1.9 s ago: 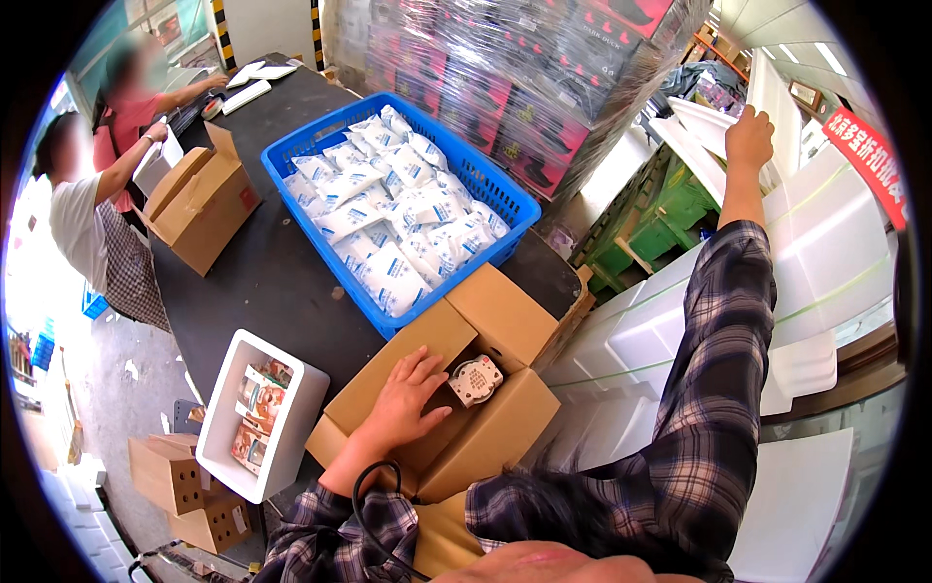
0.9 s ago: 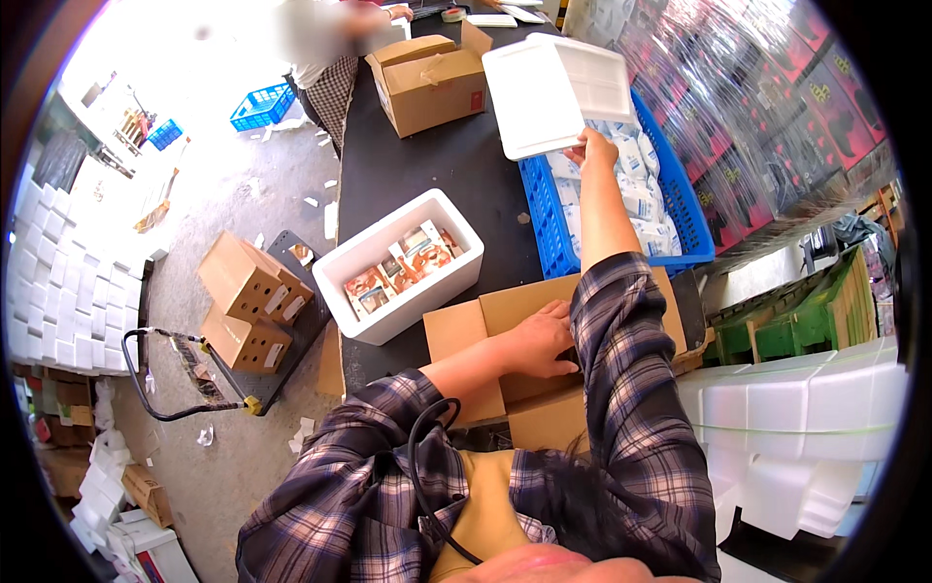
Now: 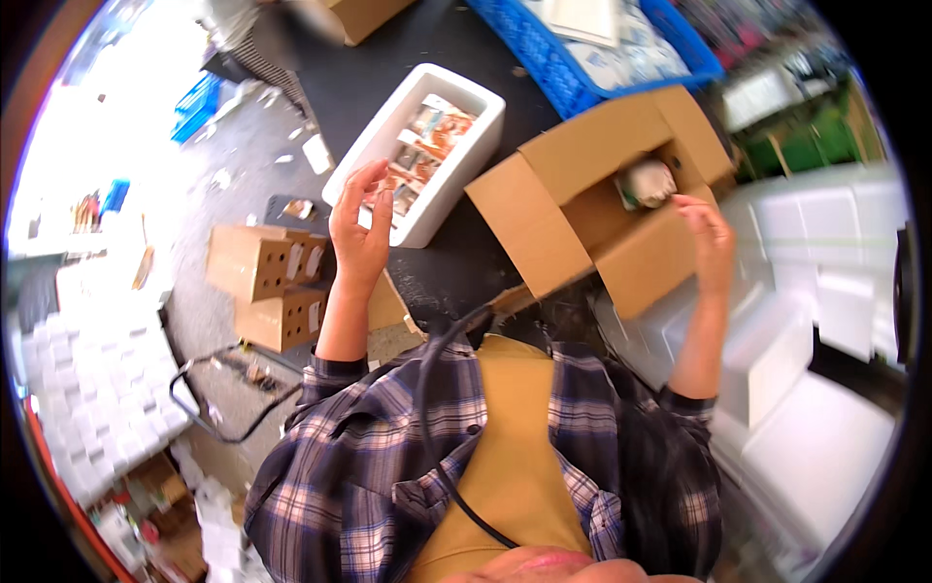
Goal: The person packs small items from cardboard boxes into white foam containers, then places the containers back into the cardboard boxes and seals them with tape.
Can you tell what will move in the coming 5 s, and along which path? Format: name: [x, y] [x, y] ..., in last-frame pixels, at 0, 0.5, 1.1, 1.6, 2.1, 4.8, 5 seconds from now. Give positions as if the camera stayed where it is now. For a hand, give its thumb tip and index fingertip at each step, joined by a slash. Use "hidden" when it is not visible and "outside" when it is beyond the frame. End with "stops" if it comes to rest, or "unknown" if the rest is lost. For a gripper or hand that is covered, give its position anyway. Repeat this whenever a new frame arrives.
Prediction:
orange and green snack cup pack: [647, 184] [647, 184] [647, 184] [647, 184] [647, 184] [475, 166] [442, 201]
orange and green snack cup pack: hidden hidden [574, 192] [363, 136] [401, 182] [351, 180] [351, 180]
left hand: [389, 192]/[387, 161] [602, 228]/[606, 214] [550, 197]/[560, 172] [360, 146]/[347, 93] [399, 207]/[407, 145] [405, 232]/[377, 137] [379, 265]/[361, 190]
right hand: [692, 205]/[680, 205] [576, 262]/[584, 247] [579, 270]/[579, 258] [592, 258]/[588, 239] [454, 148]/[457, 102] [526, 166]/[495, 144] [474, 190]/[448, 179]

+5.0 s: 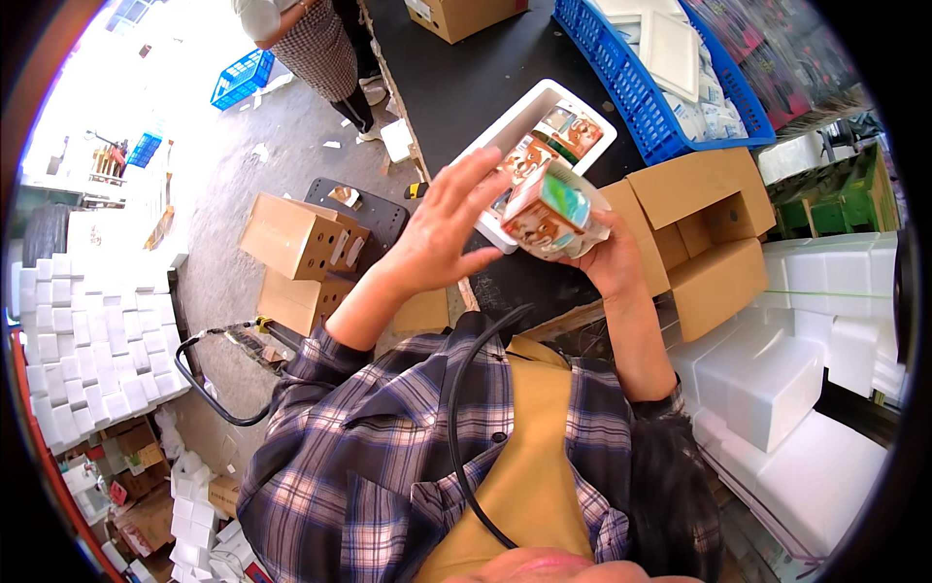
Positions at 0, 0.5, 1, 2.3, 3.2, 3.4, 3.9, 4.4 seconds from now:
open cardboard box with vent holes: [695, 238] [695, 238] [695, 238] [695, 238] [695, 238] [695, 238] [695, 238] [674, 227]
white foam container: [534, 157] [534, 157] [534, 157] [534, 157] [534, 157] [534, 157] [531, 138] [512, 65]
orange and green snack cup pack: [553, 211] [502, 239] [489, 236] [480, 214] [470, 54] stops
orange and green snack cup pack: [524, 160] [524, 160] [524, 160] [533, 161] [512, 47] stops
left hand: [498, 259]/[515, 180] [467, 260]/[514, 207] [456, 245]/[517, 198] [452, 239]/[506, 169] [510, 198]/[537, 147] [514, 198]/[518, 148] [511, 209]/[528, 161] [583, 215]/[601, 183]
right hand: [597, 207]/[563, 192] [551, 207]/[507, 229] [533, 228]/[502, 240] [534, 177]/[527, 168] [541, 175]/[526, 151] [542, 174]/[527, 149] [741, 294]/[750, 283] [633, 294]/[652, 280]

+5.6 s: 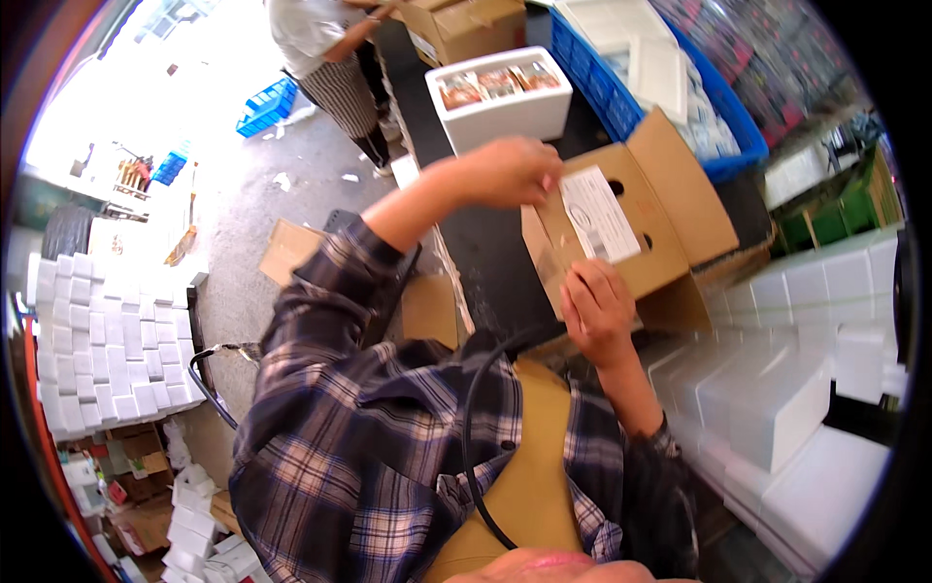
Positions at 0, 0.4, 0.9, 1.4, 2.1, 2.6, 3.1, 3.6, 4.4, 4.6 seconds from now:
open cardboard box with vent holes: [629, 230] [633, 223] [640, 236] [628, 232] [659, 243] [655, 249] [672, 235] [628, 243] [591, 318] [617, 318]
white shipping label with tape: [599, 214] [599, 218] [602, 218] [595, 215] [596, 221] [575, 213] [528, 200] [446, 249] [315, 236] [562, 287]
left hand: [539, 201]/[543, 189] [539, 213]/[539, 203] [568, 247]/[551, 235] [572, 245]/[557, 240] [581, 242]/[566, 246] [570, 226]/[533, 230] [530, 218]/[533, 218] [432, 270]/[436, 273] [318, 281]/[314, 263] [552, 314]/[524, 303]
right hand: [570, 290]/[572, 275] [568, 289]/[576, 280] [565, 283]/[572, 286] [565, 287]/[571, 283] [557, 297]/[560, 284] [550, 287]/[550, 275] [561, 268]/[564, 262] [624, 220]/[628, 225] [663, 291]/[669, 293] [634, 342]/[641, 344]

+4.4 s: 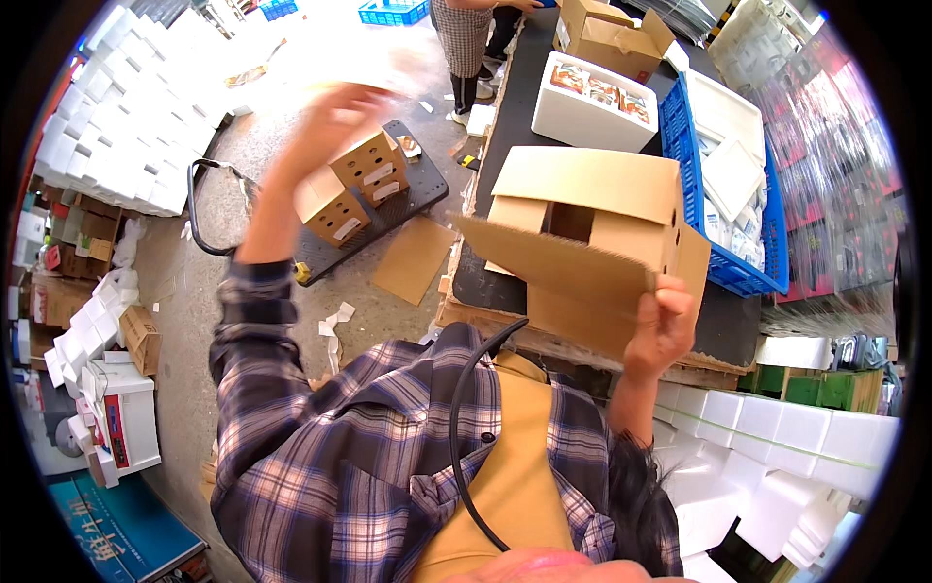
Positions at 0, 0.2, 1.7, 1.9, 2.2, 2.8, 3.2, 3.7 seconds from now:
open cardboard box with vent holes: [590, 240] [608, 266] [138, 401] [185, 537] hidden hidden hidden hidden
white shipping label with tape: [408, 76] [561, 259] [191, 475] [240, 410] [366, 275] [520, 248] [316, 266] hidden
left hand: [377, 117]/[382, 106] [540, 276]/[520, 256] [186, 458]/[187, 457] [221, 506]/[221, 499] [354, 303]/[358, 310] [501, 251]/[509, 200] [311, 259]/[306, 238] [370, 311]/[364, 297]
right hand: [650, 293]/[654, 298] [603, 321]/[609, 326] [481, 14]/[470, 4] [504, 80]/[499, 67] [419, 260]/[390, 210] [523, 246]/[510, 248] [679, 230]/[684, 229] [698, 223]/[708, 222]

